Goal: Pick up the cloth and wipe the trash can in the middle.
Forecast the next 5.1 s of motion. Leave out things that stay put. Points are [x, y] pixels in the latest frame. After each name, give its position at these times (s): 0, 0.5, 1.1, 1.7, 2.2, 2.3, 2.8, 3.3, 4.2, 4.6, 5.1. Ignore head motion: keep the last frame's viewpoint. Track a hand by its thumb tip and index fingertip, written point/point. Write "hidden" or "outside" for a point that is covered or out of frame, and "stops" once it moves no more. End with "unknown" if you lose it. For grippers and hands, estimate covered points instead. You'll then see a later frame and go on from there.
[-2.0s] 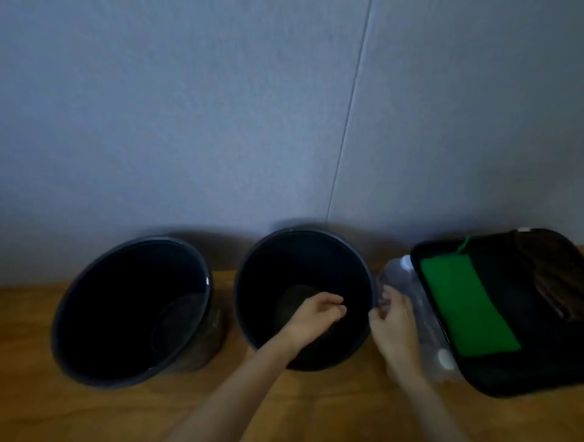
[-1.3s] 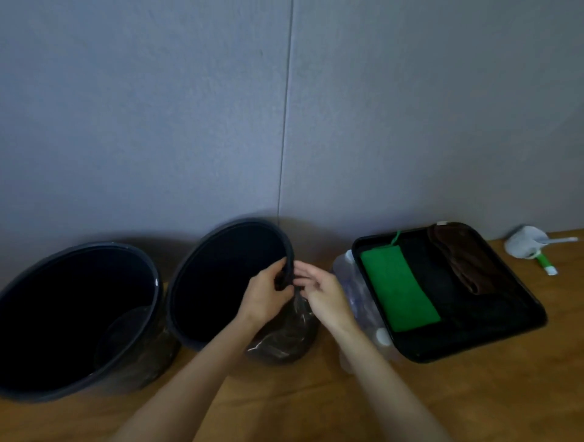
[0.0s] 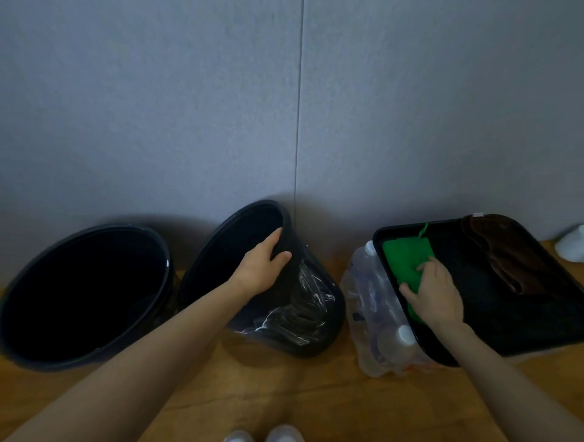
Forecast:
green cloth: [411, 272] [387, 265] [310, 285] [305, 279] [286, 262] [301, 273] [292, 269] [334, 334] [324, 290] [284, 261] [323, 295]
left hand: [289, 250]/[283, 223] [285, 253]/[284, 225] [271, 244]/[269, 219] [269, 247]/[267, 221] [282, 248]/[278, 223] [277, 247]/[276, 222] [277, 253]/[276, 225] [268, 263]/[270, 242] [258, 261]/[267, 248] [266, 268]/[275, 255] [266, 274]/[273, 256]
right hand: [403, 288]/[421, 271] [388, 258]/[393, 226] [310, 273]/[319, 254] [304, 274]/[312, 247] [282, 259]/[289, 227] [302, 265]/[308, 241] [281, 272]/[292, 239] [339, 314]/[345, 292] [321, 280]/[326, 260] [274, 257]/[276, 229] [324, 276]/[327, 259]

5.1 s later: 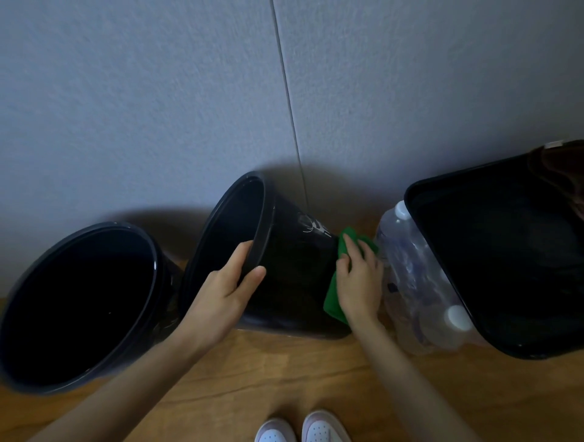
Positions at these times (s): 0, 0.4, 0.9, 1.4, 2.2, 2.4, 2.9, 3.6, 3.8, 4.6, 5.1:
black plastic trash can with deer print: [276, 264] [272, 263] [269, 267] [272, 267] [262, 257] [261, 258] [261, 260] [265, 263] [261, 263] [257, 261] [257, 268]
green cloth: [347, 275] [305, 261] [295, 255] [354, 292] [364, 279] [355, 258] [346, 254] [342, 274] [301, 266] [310, 283] [345, 312]
left hand: [265, 266]/[273, 241] [262, 260]/[272, 239] [253, 265]/[261, 237] [250, 265]/[261, 242] [250, 238]/[259, 240] [267, 257]/[281, 248] [267, 270]/[275, 222] [263, 279]/[274, 230] [260, 279]/[271, 232] [252, 270]/[262, 229] [259, 282]/[268, 240]
right hand: [345, 252]/[348, 230] [298, 254]/[297, 218] [290, 240]/[289, 208] [357, 273]/[361, 248] [377, 261]/[385, 237] [372, 243]/[374, 220] [345, 232]/[350, 213] [338, 247]/[341, 231] [289, 244]/[294, 213] [303, 280]/[304, 242] [349, 288]/[362, 259]

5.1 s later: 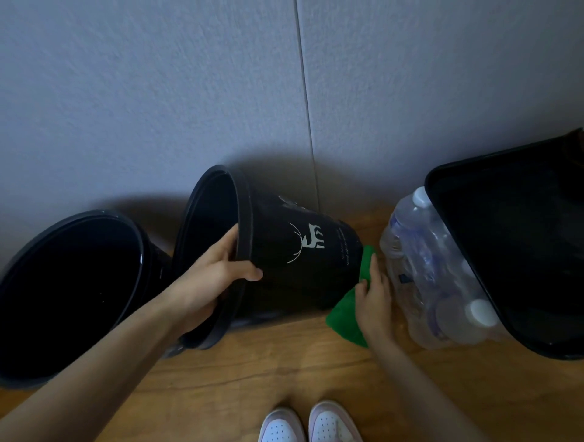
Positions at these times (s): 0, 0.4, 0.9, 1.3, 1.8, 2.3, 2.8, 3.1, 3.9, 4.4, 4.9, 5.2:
black plastic trash can with deer print: [266, 255] [269, 257] [262, 253] [261, 253] [257, 254] [258, 252] [272, 254] [269, 255] [268, 255] [270, 258] [269, 270] [271, 255]
green cloth: [356, 303] [363, 297] [296, 257] [343, 266] [289, 251] [336, 267] [325, 245] [350, 251] [358, 265] [334, 265] [362, 277] [365, 248]
left hand: [269, 271]/[278, 226] [265, 218]/[279, 220] [268, 235]/[284, 222] [265, 245]/[281, 230] [273, 258]/[290, 247] [277, 262]/[295, 253] [252, 257]/[268, 248] [248, 260]/[264, 260] [245, 263]/[258, 265] [240, 263]/[255, 253] [248, 206]/[259, 215] [256, 234]/[268, 223]
right hand: [360, 278]/[375, 248] [368, 274]/[376, 243] [294, 235]/[291, 200] [343, 240]/[343, 217] [284, 225]/[279, 190] [335, 242]/[332, 216] [320, 221]/[313, 198] [347, 226]/[342, 207] [357, 245]/[358, 221] [332, 250]/[330, 217] [362, 261]/[360, 232] [377, 232]/[383, 196]

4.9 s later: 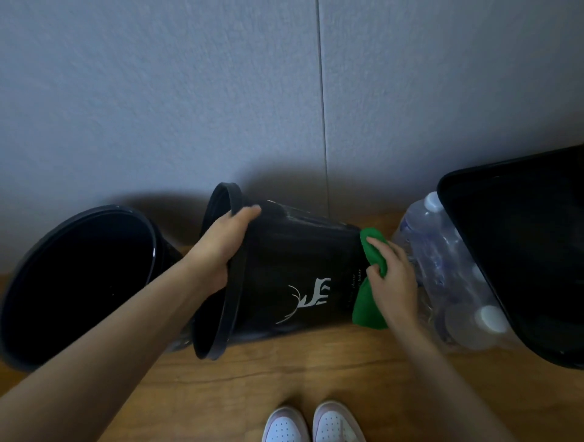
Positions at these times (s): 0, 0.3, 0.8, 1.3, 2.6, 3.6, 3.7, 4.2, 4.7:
black plastic trash can with deer print: [281, 269] [284, 253] [285, 256] [280, 260] [278, 258] [279, 258] [280, 257] [282, 254] [275, 260]
green cloth: [371, 279] [377, 250] [296, 254] [323, 259] [356, 266] [368, 265] [373, 269] [372, 247] [355, 255]
left hand: [263, 205]/[273, 214] [271, 233]/[282, 222] [280, 221]/[303, 218] [262, 227]/[282, 229] [260, 220]/[284, 225] [266, 235]/[289, 232] [270, 236]/[292, 230] [274, 238]/[262, 186] [304, 235]/[308, 239]
right hand: [371, 263]/[371, 235] [389, 235]/[395, 200] [291, 246]/[288, 200] [319, 238]/[318, 209] [354, 253]/[357, 222] [367, 248]/[363, 222] [373, 250]/[369, 225] [390, 227]/[383, 217] [368, 208]/[344, 219]

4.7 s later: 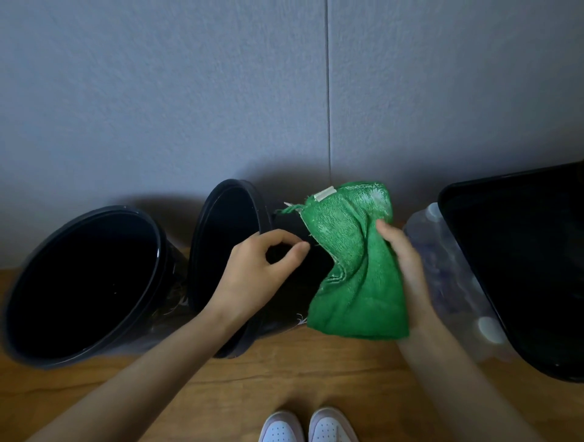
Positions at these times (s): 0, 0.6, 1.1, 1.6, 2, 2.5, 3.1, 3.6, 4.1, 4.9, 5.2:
black plastic trash can with deer print: [278, 264] [277, 263] [280, 258] [279, 261] [294, 257] [295, 259] [298, 262] [298, 260] [300, 259] stops
green cloth: [356, 262] [325, 269] [310, 274] [380, 279] [342, 259] [359, 262] [301, 255] [340, 262] [358, 262] [350, 252] [312, 267]
left hand: [307, 241]/[311, 245] [306, 254]/[312, 253] [313, 261]/[316, 255] [292, 241]/[270, 203] [288, 253]/[303, 243] [282, 253]/[292, 236] [273, 239]/[294, 247] [268, 247]/[289, 248] [277, 253]/[296, 251] [286, 265]/[305, 261] [291, 261]/[308, 253]
right hand: [370, 217]/[347, 227] [335, 238]/[334, 223] [298, 271]/[321, 232] [386, 255]/[388, 244] [332, 250]/[329, 231] [354, 248]/[352, 235] [296, 248]/[296, 202] [333, 243]/[334, 206] [354, 244]/[348, 210] [335, 213]/[326, 198] [296, 248]/[287, 226]

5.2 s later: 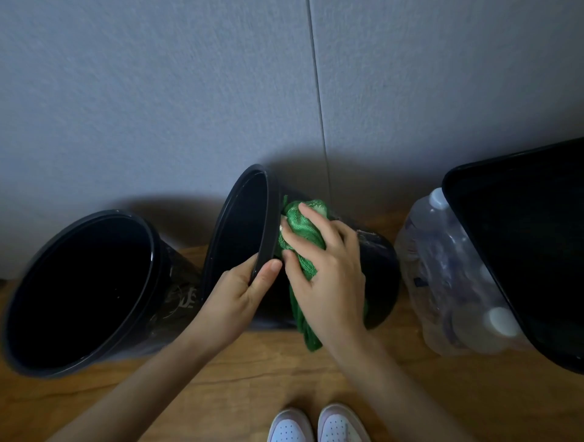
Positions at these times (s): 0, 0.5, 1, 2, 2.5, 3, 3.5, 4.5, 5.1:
black plastic trash can with deer print: [297, 257] [296, 257] [298, 254] [297, 258] [291, 267] [284, 270] [276, 274] [279, 278] [280, 279]
green cloth: [307, 264] [337, 242] [318, 256] [377, 265] [363, 266] [300, 263] [369, 289] [278, 284] [279, 302]
left hand: [283, 260]/[302, 250] [281, 268]/[300, 259] [278, 255]/[297, 251] [274, 265]/[289, 264] [272, 203]/[282, 201] [275, 212]/[294, 223] [260, 227]/[281, 227] [261, 242]/[280, 251] [256, 246]/[279, 251]
right hand: [288, 246]/[279, 222] [313, 206]/[305, 188] [302, 238]/[294, 212] [375, 230]/[370, 222] [357, 228]/[354, 213] [290, 230]/[283, 200] [372, 257]/[369, 239] [263, 248]/[257, 217] [259, 276]/[252, 247]

